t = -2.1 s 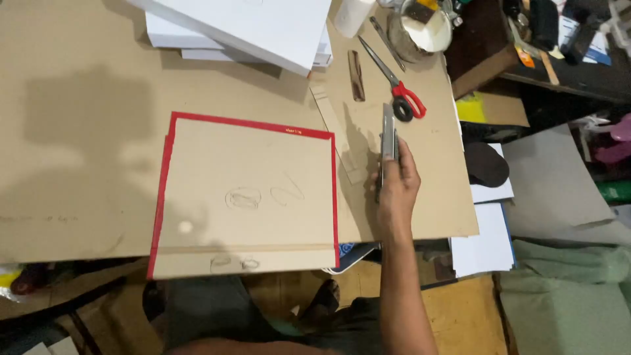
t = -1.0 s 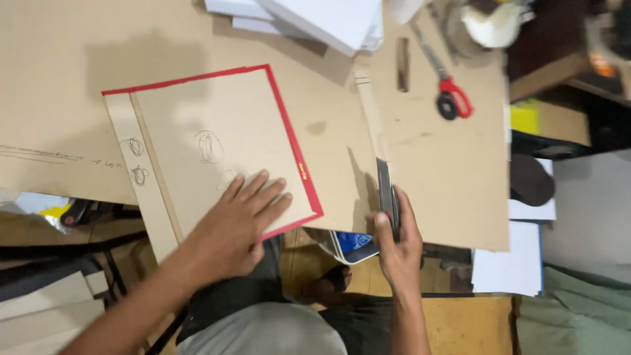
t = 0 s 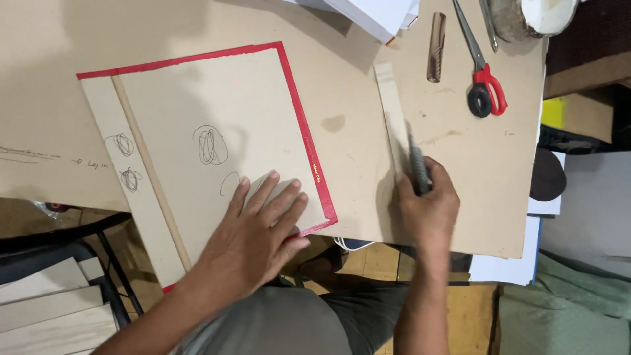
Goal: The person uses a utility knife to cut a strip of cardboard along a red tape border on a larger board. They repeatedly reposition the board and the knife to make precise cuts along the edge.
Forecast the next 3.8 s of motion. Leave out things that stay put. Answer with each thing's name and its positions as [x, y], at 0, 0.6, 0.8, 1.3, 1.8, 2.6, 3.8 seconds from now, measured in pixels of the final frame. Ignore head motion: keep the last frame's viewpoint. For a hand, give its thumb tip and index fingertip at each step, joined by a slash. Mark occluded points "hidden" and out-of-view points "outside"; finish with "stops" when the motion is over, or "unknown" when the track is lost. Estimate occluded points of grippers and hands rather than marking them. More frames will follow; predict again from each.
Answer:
cardboard cover board with red border: [212, 158] [212, 156] [210, 156] [209, 154] [209, 151] [253, 180] [313, 223]
utility knife: [417, 166] [351, 278] [347, 278] [352, 281] [349, 280] [410, 247] [500, 236]
narrow cardboard strip with pen marks: [393, 123] [319, 237] [317, 239] [323, 235] [323, 236] [401, 145] [401, 145]
left hand: [304, 241]/[305, 197] [292, 229]/[309, 191] [296, 229]/[305, 194] [295, 226]/[313, 193] [295, 229]/[312, 193] [335, 275]/[350, 244] [272, 230]/[251, 166]
right hand: [403, 175]/[419, 161] [335, 284]/[330, 276] [330, 283]/[322, 270] [338, 282]/[333, 263] [337, 285]/[330, 276] [372, 243]/[376, 249] [462, 230]/[462, 227]

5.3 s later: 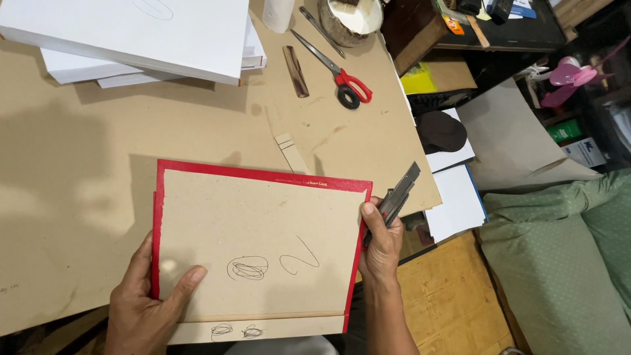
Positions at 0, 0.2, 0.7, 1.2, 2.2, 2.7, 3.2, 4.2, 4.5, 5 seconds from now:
cardboard cover board with red border: [256, 256] [257, 257] [257, 259] [218, 253] [210, 223] stops
utility knife: [395, 199] [392, 198] [389, 200] [340, 179] [349, 154] [353, 159] stops
orange, black and white cloth pad: hidden hidden hidden hidden outside [161, 44] [316, 195] [284, 151] stops
left hand: [199, 271]/[165, 226] [200, 271]/[168, 226] [201, 267]/[172, 223] [156, 275]/[106, 234] outside unknown
right hand: [367, 206]/[367, 203] [364, 205]/[365, 204] [362, 207]/[363, 205] [334, 188]/[338, 175] [350, 165]/[358, 155] [370, 159]/[370, 155] [335, 206]/[349, 180] [283, 170]/[274, 166] [279, 166]/[270, 163] [275, 164]/[268, 163]

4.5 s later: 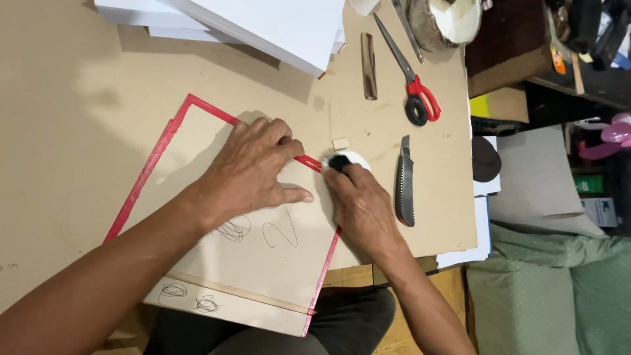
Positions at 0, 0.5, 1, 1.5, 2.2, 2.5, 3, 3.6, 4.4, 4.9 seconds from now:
cardboard cover board with red border: [237, 219] [237, 219] [237, 219] [236, 219] [176, 243] [180, 243] [174, 237] [178, 239] [187, 231] [284, 248]
utility knife: [405, 183] [405, 183] [405, 183] [405, 183] [414, 184] [436, 209] [392, 249] [390, 256] [389, 296] [435, 286]
narrow cardboard strip with pen marks: [340, 144] [340, 144] [340, 144] [340, 144] [340, 144] [340, 144] [340, 144] [373, 202] [395, 238] [395, 238]
orange, black and white cloth pad: [345, 164] [340, 158] [344, 163] [350, 173] [395, 124] stops
left hand: [305, 195]/[299, 156] [306, 195]/[300, 158] [305, 195]/[301, 156] [303, 196]/[302, 158] [283, 273]/[297, 240] [280, 346]/[287, 275] [251, 304]/[287, 284] [250, 327]/[282, 282] [264, 311]/[291, 271] [246, 288]/[174, 234]
right hand: [335, 179]/[324, 173] [332, 177]/[322, 171] [336, 183]/[323, 176] [343, 192]/[330, 185] [406, 193]/[428, 178] [430, 220]/[447, 198] [366, 257]/[394, 231] [373, 259]/[384, 278] [373, 285]/[374, 287] [408, 283]/[403, 301]

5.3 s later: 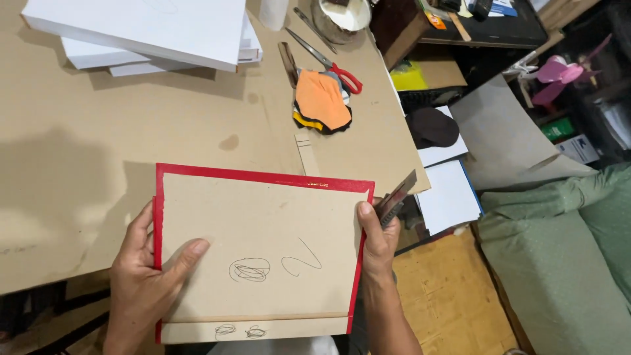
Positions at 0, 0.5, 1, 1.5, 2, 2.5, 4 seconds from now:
cardboard cover board with red border: [259, 256] [258, 259] [260, 262] [258, 259] [257, 259] [234, 258] [220, 256]
utility knife: [392, 202] [389, 200] [380, 195] [380, 197] [378, 197] [340, 195] [290, 176]
left hand: [200, 245]/[160, 198] [199, 246]/[160, 201] [202, 243]/[171, 203] [203, 242]/[169, 202] [202, 242]/[166, 202] [223, 205]/[184, 163] [260, 207]/[238, 191]
right hand: [365, 206]/[359, 206] [362, 205]/[357, 206] [354, 199]/[350, 205] [354, 201]/[349, 205] [351, 202]/[347, 207] [317, 199]/[312, 204] [272, 190]/[278, 171]

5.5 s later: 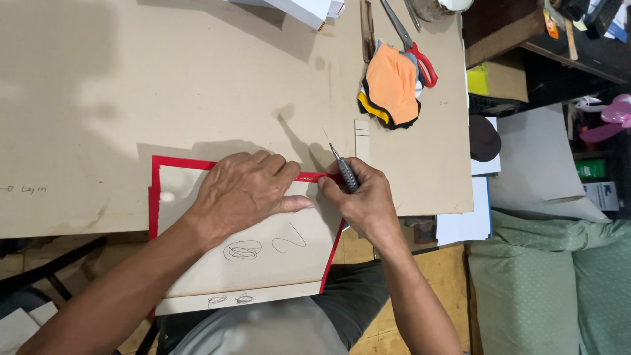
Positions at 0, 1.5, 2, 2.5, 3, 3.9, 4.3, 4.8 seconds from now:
cardboard cover board with red border: [246, 237] [247, 236] [247, 235] [252, 240] [261, 243] [259, 250] [194, 175] [219, 173]
utility knife: [345, 172] [344, 172] [344, 173] [379, 194] [383, 196] [387, 187] [382, 219] [390, 218]
narrow cardboard strip with pen marks: [362, 144] [362, 144] [362, 144] [362, 144] [362, 144] [362, 144] [362, 144] [361, 180]
left hand: [309, 205]/[284, 178] [308, 204]/[285, 174] [307, 203]/[286, 174] [307, 206]/[288, 174] [315, 208]/[294, 177] [320, 195]/[295, 180] [313, 159]/[269, 143] [299, 225]/[300, 171]
right hand: [323, 186]/[329, 179] [325, 184]/[327, 178] [323, 184]/[327, 178] [358, 191]/[358, 185] [356, 194]/[364, 184] [357, 186]/[364, 182] [354, 222]/[375, 203] [375, 214]/[372, 201]

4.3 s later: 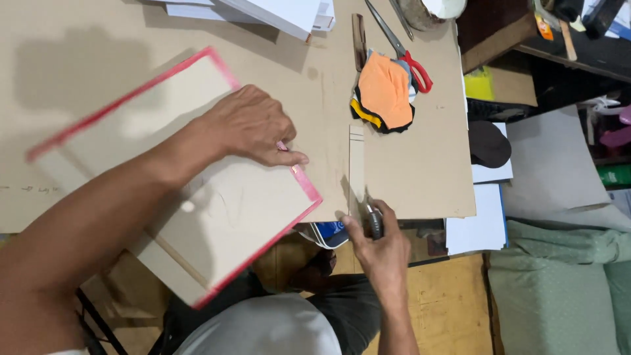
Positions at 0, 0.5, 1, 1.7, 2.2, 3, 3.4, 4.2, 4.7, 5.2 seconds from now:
cardboard cover board with red border: [187, 173] [210, 170] [210, 165] [208, 164] [222, 164] [215, 170] [208, 168] [200, 153] stops
utility knife: [374, 219] [382, 217] [402, 229] [414, 240] [392, 256] [351, 273] [388, 230] [328, 261] stops
narrow cardboard strip with pen marks: [357, 176] [353, 180] [358, 179] [358, 179] [358, 179] [358, 179] [356, 178] [288, 203] stops
left hand: [304, 160]/[262, 144] [290, 223]/[292, 172] [273, 244]/[292, 195] [263, 248]/[292, 198] [315, 251]/[324, 180] [359, 260]/[359, 258] [289, 238]/[292, 197] [281, 213]/[278, 180] stops
right hand: [345, 221]/[368, 203] [367, 213]/[365, 202] [395, 224]/[390, 212] [411, 234]/[391, 235] [411, 235]/[372, 241] [355, 275]/[335, 282] [375, 227]/[381, 211] [304, 258]/[306, 243] stops

